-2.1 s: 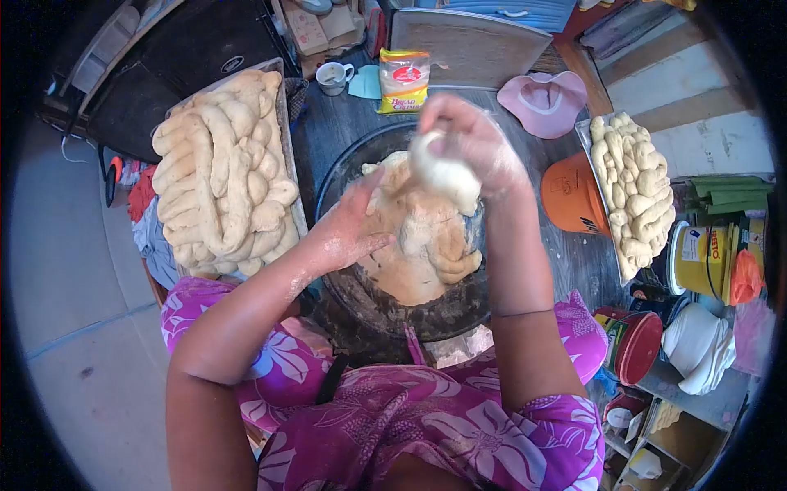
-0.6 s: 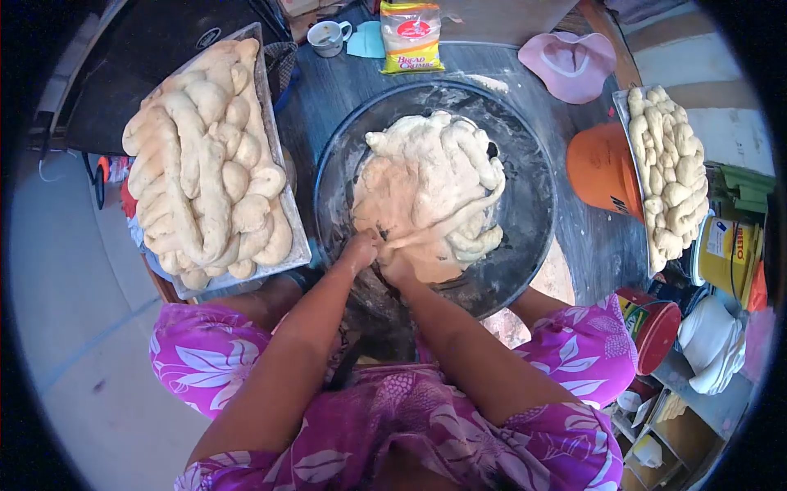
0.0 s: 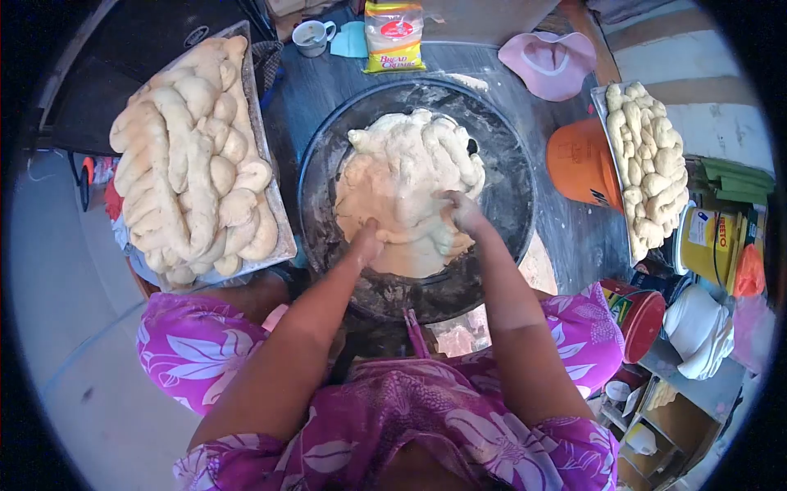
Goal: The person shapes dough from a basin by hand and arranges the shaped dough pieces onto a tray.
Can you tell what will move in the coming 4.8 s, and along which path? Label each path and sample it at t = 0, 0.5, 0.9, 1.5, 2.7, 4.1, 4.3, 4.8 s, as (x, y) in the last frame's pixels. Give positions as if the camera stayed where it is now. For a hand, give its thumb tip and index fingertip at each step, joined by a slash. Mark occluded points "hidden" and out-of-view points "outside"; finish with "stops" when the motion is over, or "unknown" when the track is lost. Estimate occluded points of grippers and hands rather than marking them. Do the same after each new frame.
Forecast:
long dough rope: (412, 230) (434, 201) (438, 200) (201, 309) (127, 195) (142, 188) stops
thick dough rope: hidden hidden hidden hidden hidden (462, 191) (467, 163) (570, 136)
left hand: (382, 240)/(377, 232) (443, 207)/(436, 192) (740, 385)/(735, 221) unknown
right hand: (444, 215)/(437, 201) (419, 236)/(421, 207) (393, 269)/(401, 249) (351, 264)/(360, 230) (183, 275)/(155, 249) (468, 171)/(475, 162) (479, 134)/(480, 129) (720, 251)/(700, 160)

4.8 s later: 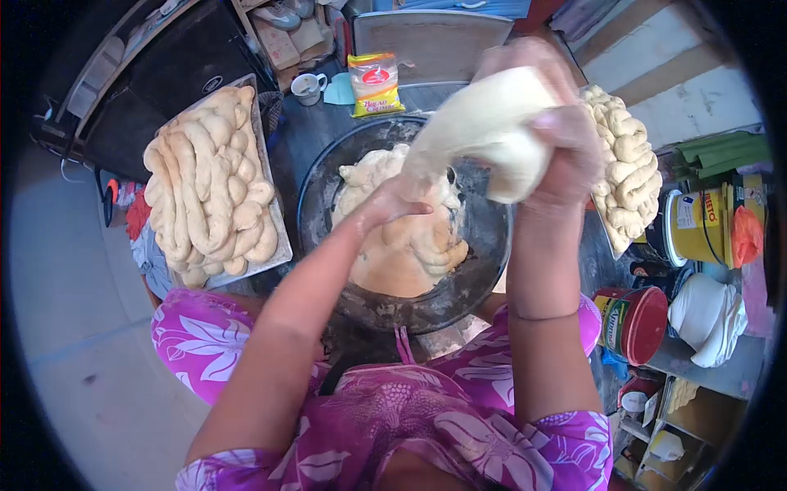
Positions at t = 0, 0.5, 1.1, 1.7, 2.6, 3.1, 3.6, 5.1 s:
thick dough rope: (473, 123) (386, 237) (378, 273) (415, 189) (134, 260) (151, 238) (152, 197) hidden
left hand: (429, 213)/(426, 181) (340, 253)/(338, 251) (350, 286)/(349, 284) (417, 213)/(405, 180) (63, 296)/(73, 282) (97, 265)/(108, 246) (105, 214)/(116, 187) (234, 163)/(226, 133)
right hand: (541, 116)/(502, 74) (429, 257)/(427, 247) (405, 295)/(408, 283) (414, 186)/(413, 157) (174, 148)/(165, 132) (156, 167)/(149, 153) (144, 207)/(140, 181) (376, 213)/(395, 190)

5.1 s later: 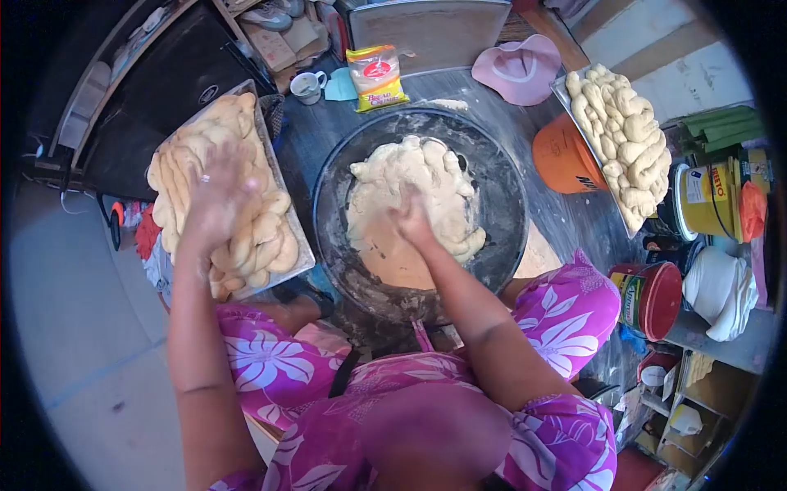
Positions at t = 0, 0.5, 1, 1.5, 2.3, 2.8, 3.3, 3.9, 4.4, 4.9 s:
long dough rope: hidden hidden (404, 163) (400, 187) (418, 250) (395, 268) (404, 245) (404, 248) (400, 210) (449, 218)
left hand: (246, 177)/(233, 146) (362, 242)/(371, 213) (366, 255)/(374, 227) (387, 275)/(389, 255) (420, 297)/(414, 293) (377, 243)/(379, 249) (364, 251)/(355, 237) (383, 273)/(377, 267) (385, 184)/(393, 181) (525, 194)/(505, 176)
right hand: (393, 209)/(410, 184) (422, 169)/(439, 154) (401, 156)/(416, 141) (404, 217)/(401, 208) (429, 230)/(419, 217) (427, 286)/(415, 281) (423, 284)/(437, 270) (419, 256)/(413, 234) (402, 220)/(399, 203) (443, 200)/(433, 189)

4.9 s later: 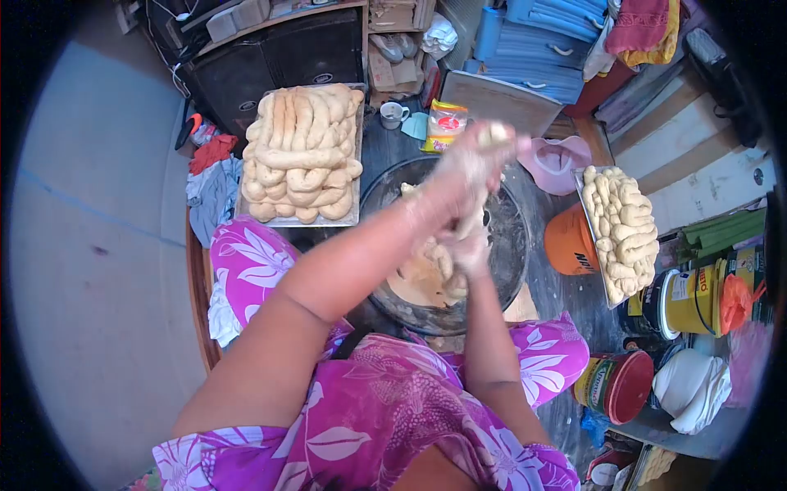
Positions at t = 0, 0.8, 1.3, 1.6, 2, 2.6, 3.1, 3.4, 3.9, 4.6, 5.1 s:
long dough rope: (473, 203) (207, 133) (304, 136) (288, 140) (296, 139) stops
long dough rope: hidden hidden hidden hidden hidden (477, 212) (434, 241) (422, 184) (489, 166) (416, 266) (421, 265)
left hand: (516, 140)/(511, 139) (128, 33)/(128, 40) (278, 133)/(269, 121) (250, 140)/(249, 133) (363, 204)/(377, 187) (381, 224)/(395, 212) (376, 237)/(391, 222) (374, 236)/(387, 216) (438, 220)/(434, 211) (390, 273)/(393, 262) (392, 270)/(397, 265)
right hand: (468, 214)/(465, 200) (305, 153)/(300, 135) (329, 143)/(337, 125) (319, 136)/(326, 123) (423, 222)/(435, 213) (472, 223)/(480, 225) (405, 263)/(409, 256) (418, 205)/(423, 201) (529, 145)/(529, 135) (426, 295)/(438, 295) (447, 270)/(444, 264)

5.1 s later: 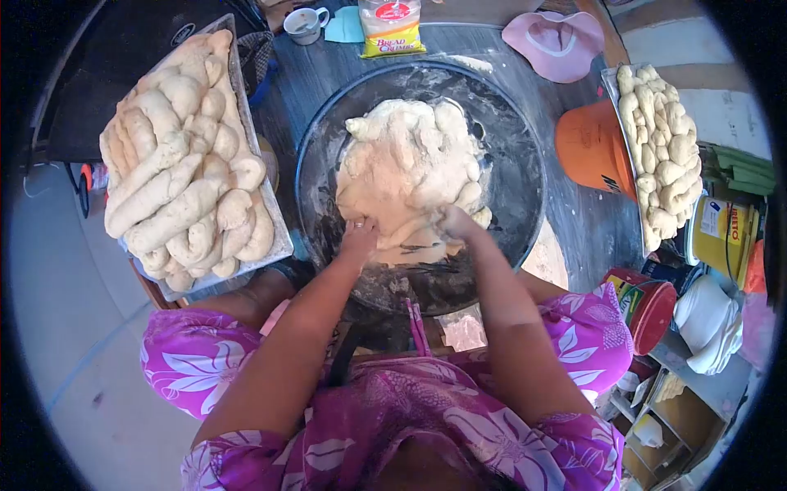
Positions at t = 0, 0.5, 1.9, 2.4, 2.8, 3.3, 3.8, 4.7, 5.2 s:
long dough rope: (406, 231) (416, 197) (150, 136) (115, 132) (130, 133) (144, 131) stops
left hand: (370, 241)/(374, 228) (420, 204)/(410, 175) (99, 187)/(86, 182) (87, 174)/(89, 154) (92, 168)/(90, 158) (127, 141)/(121, 114) (353, 270)/(367, 245) (334, 286)/(343, 260) (387, 251)/(385, 237)
right hand: (440, 221)/(434, 212) (399, 211)/(405, 187) (209, 33)/outside (132, 114)/(143, 75) (173, 114)/(163, 107) (242, 155)/(243, 113) (448, 239)/(459, 214) (449, 194)/(460, 185) (462, 243)/(454, 235)

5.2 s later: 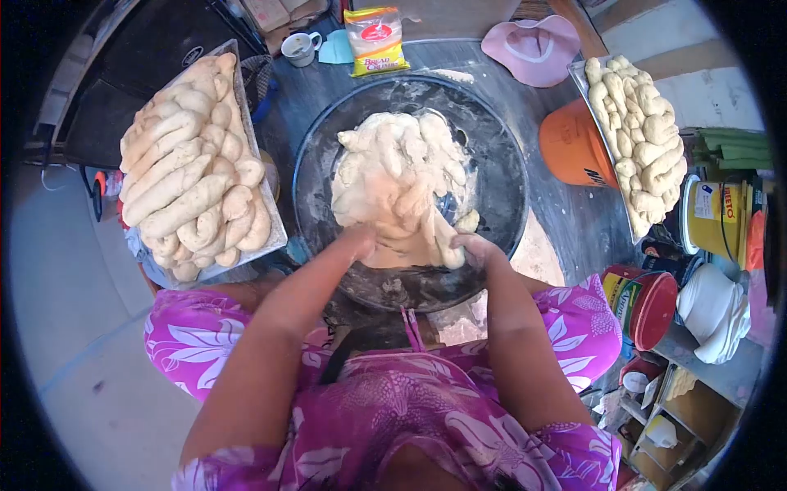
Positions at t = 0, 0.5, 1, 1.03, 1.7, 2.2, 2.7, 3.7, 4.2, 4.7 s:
long dough rope: (440, 233) (430, 202) (424, 190) (426, 188) (476, 140) (366, 220) (376, 244) (127, 216) (189, 197) (180, 210)
left hand: (378, 252)/(377, 239) (394, 257)/(389, 241) (386, 229)/(381, 220) (386, 228)/(381, 219) (462, 179)/(465, 131) (327, 208)/(335, 214) (382, 249)/(386, 232) (69, 239)/(82, 234) (170, 267)/(162, 242) (171, 261)/(162, 239)
right hand: (449, 242)/(442, 235) (441, 167)/(451, 162) (464, 155)/(460, 154) (471, 158)/(466, 155) (536, 155)/(513, 126) (383, 228)/(391, 212) (375, 252)/(371, 244) (168, 93)/(178, 70) (160, 144)/(162, 107) (157, 171)/(159, 126)

